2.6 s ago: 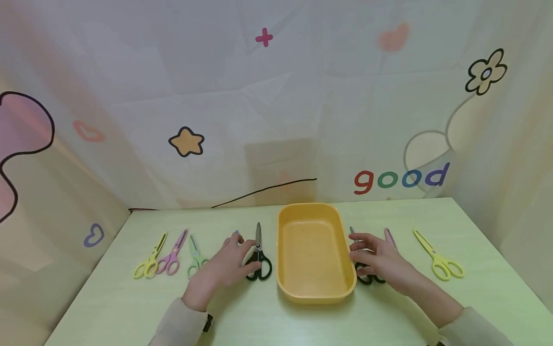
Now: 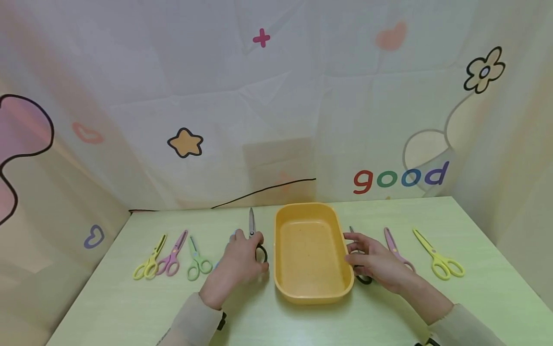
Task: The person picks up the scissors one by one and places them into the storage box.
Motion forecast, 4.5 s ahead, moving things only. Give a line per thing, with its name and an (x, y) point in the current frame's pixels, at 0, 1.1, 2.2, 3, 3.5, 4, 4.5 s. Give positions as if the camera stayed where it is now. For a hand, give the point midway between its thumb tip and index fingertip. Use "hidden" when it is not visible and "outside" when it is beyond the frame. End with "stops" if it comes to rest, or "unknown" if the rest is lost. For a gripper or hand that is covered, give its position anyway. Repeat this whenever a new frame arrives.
black-handled scissors: (253, 240) (273, 228) (311, 248) (322, 252) stops
left hand: (269, 249) (288, 236) (323, 257) (332, 266) (334, 262) (318, 250) (293, 241)

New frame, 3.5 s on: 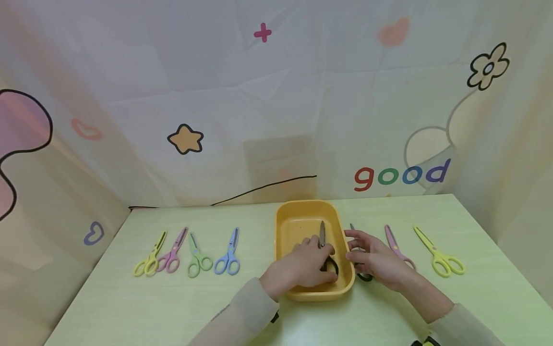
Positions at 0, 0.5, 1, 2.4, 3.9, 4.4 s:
black-handled scissors: (360, 253) (360, 253) (360, 253) (360, 253) (366, 250) (370, 236)
left hand: (334, 260) (319, 248) (294, 239) (279, 230) stops
right hand: (342, 237) (343, 237) (342, 237) (351, 247) (357, 265) (359, 249)

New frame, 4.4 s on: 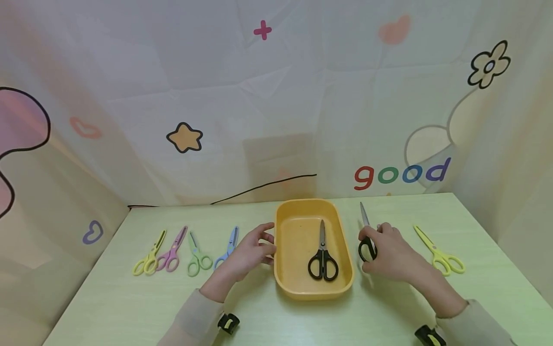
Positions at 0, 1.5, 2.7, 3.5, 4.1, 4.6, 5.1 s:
black-handled scissors: (370, 235) (306, 247) (296, 254) stops
right hand: (358, 248) (299, 260) (291, 265) (299, 254) (322, 231) (347, 225) (363, 233)

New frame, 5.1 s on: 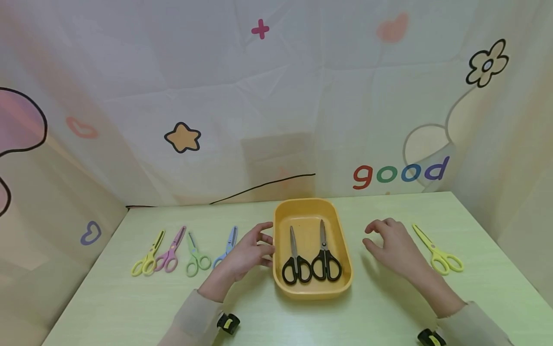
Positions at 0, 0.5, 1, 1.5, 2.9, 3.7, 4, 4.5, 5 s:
pink scissors: (396, 250) (396, 250) (390, 245) (385, 244) (385, 246) (379, 229) (369, 226) (343, 229) (322, 238)
right hand: (362, 233) (379, 245) (377, 249) (370, 246) (373, 252) (365, 240) (356, 238) (334, 244) (317, 253)

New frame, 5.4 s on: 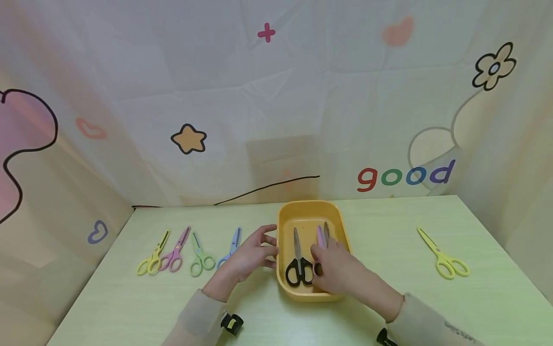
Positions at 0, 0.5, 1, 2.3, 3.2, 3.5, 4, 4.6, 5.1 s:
yellow scissors: (439, 254) (439, 254) (439, 254) (439, 254) hidden hidden (413, 249) (405, 249) (405, 248)
right hand: (317, 264) (318, 265) (317, 261) (360, 231) unknown

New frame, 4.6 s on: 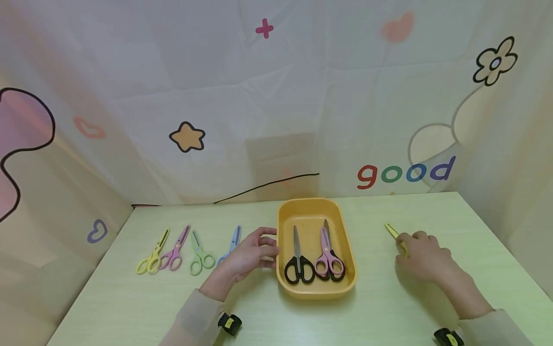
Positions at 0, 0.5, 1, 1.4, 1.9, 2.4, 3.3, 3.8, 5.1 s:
yellow scissors: (405, 247) (405, 246) (406, 246) (405, 246) (395, 238) (378, 233) (349, 231) (332, 232) (326, 250)
right hand: (392, 244) (394, 250) (395, 253) (389, 252) (378, 245) (364, 241) (336, 242) (323, 245) (317, 259)

